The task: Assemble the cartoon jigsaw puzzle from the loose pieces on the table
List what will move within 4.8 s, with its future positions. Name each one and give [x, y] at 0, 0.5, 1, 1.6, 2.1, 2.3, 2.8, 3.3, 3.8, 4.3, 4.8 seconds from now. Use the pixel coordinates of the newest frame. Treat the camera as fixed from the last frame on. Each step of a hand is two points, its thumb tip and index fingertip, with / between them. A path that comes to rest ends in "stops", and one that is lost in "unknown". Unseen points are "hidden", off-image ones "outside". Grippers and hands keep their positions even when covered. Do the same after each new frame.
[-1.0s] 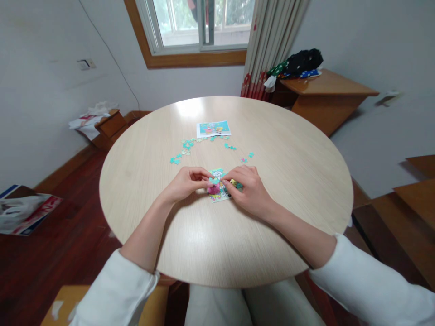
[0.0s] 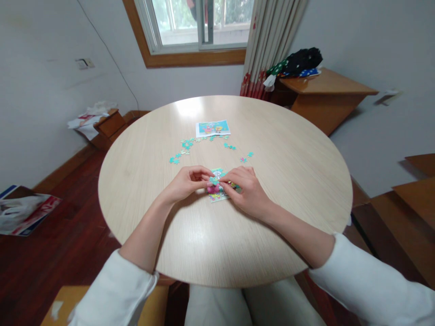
small turquoise puzzle piece: [213, 180] [205, 172] [200, 173] [197, 176] [197, 173] hidden hidden hidden [195, 176] stops
left hand: [216, 186]/[213, 179] [206, 172]/[208, 168] [200, 170]/[202, 169] [198, 173]/[198, 174] [196, 173]/[197, 174] [194, 173]/[196, 175] [198, 174]/[198, 177] [214, 183]/[213, 184] [212, 149]/[208, 157] [211, 151]/[210, 156] [193, 146]/[196, 144]
right hand: [221, 183]/[218, 186] [222, 182]/[219, 186] [223, 184]/[217, 182] [236, 170]/[230, 168] [250, 159]/[244, 155] [242, 162]/[240, 161] [235, 151]/[232, 149] [230, 151]/[230, 150] [232, 150]/[231, 152] [236, 147]/[234, 152] [236, 141]/[233, 147]

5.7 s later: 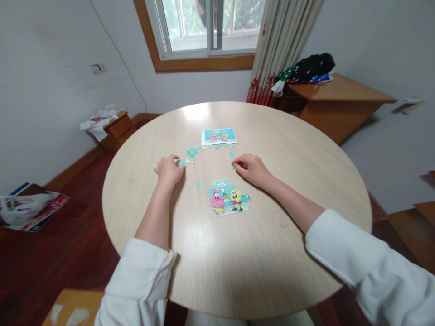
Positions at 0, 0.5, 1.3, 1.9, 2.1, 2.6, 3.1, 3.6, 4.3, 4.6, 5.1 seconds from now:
small turquoise puzzle piece: [217, 147] [217, 147] [217, 148] [216, 149] [217, 150] [217, 149] [225, 152] [238, 161] [238, 166] stops
left hand: [183, 166]/[179, 161] [182, 166]/[177, 159] [175, 156]/[175, 162] stops
right hand: [236, 166]/[231, 167] [235, 164]/[231, 164] [216, 150]/[218, 147] [215, 150]/[215, 149] [216, 151]/[215, 149] [216, 152]/[214, 149] [223, 156]/[221, 152] [234, 163]/[236, 160] [231, 168]/[235, 166] stops

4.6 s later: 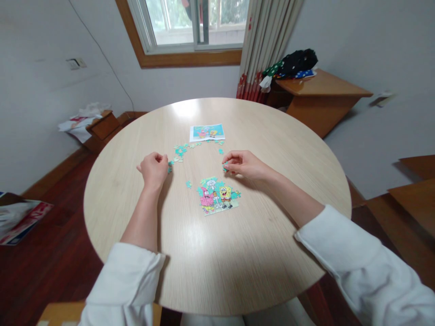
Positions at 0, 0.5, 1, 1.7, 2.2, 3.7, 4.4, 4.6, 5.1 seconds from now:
small turquoise puzzle piece: [226, 164] [226, 164] [226, 165] [224, 174] [224, 175] stops
right hand: [221, 168]/[224, 165] [221, 166]/[224, 163] [222, 168]/[224, 166] [219, 179]/[222, 178] [221, 181]/[225, 179] [224, 182]/[225, 181] stops

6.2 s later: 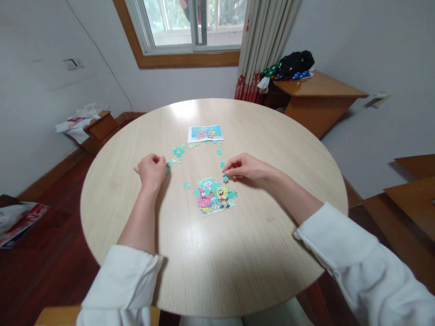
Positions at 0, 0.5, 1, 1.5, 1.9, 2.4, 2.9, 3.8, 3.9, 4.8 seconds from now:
left hand: [162, 158]/[161, 165] [163, 158]/[163, 165] [163, 158]/[163, 165] [162, 159]/[163, 165] [162, 159]/[163, 165] [162, 158]/[163, 165] [163, 158]/[163, 165] [160, 160]/[164, 164] [160, 161]/[164, 163] [168, 172]/[164, 168]
right hand: [222, 177]/[225, 175] [223, 174]/[223, 175] [223, 173]/[221, 176] [224, 173]/[221, 174] [235, 154]/[230, 156] [224, 166]/[220, 165] [226, 166]/[223, 165] [227, 167]/[225, 166] [227, 166]/[224, 167] [226, 165]/[220, 165]

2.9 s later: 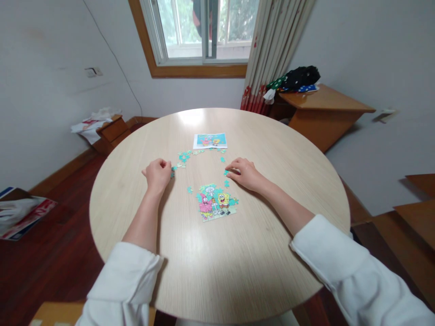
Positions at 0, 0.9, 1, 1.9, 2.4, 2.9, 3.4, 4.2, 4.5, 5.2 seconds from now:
partly assembled cartoon jigsaw puzzle: [217, 203] [217, 203] [217, 203] [217, 203] [217, 203] [217, 203] [217, 203] [216, 201] [216, 204] [222, 226]
left hand: [168, 163]/[168, 170] [165, 164]/[169, 169] [166, 166]/[169, 168] [173, 176]/[168, 172] [172, 182]/[172, 179] [176, 185]/[174, 177] [174, 188]/[174, 181] [192, 195]/[193, 187] [206, 211]/[204, 197] [211, 234]/[215, 220]
right hand: [228, 174]/[225, 172] [229, 174]/[227, 174] [230, 174]/[226, 174] [228, 172]/[223, 172] [227, 174]/[222, 170] [227, 175]/[222, 170] [229, 177]/[223, 170] [235, 194]/[223, 187] [229, 205]/[221, 193] [237, 234]/[227, 218]

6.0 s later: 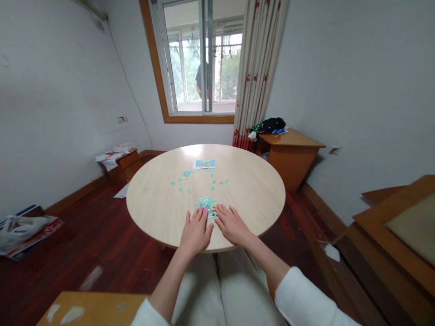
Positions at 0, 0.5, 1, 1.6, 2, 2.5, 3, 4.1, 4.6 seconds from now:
left hand: [211, 224]/[208, 210] [210, 222]/[207, 210] [211, 224]/[209, 211] [215, 221]/[214, 209] [215, 219]/[210, 209] [187, 194]/[187, 193] [187, 194]/[188, 194] [191, 199]/[189, 194] [185, 179]/[180, 176]
right hand: [216, 219]/[214, 208] [214, 221]/[214, 208] [215, 221]/[213, 208] [217, 220]/[214, 209] [217, 220]/[213, 210] [217, 221]/[213, 210] [216, 222]/[213, 210] [214, 224]/[210, 209] [218, 193]/[215, 184]

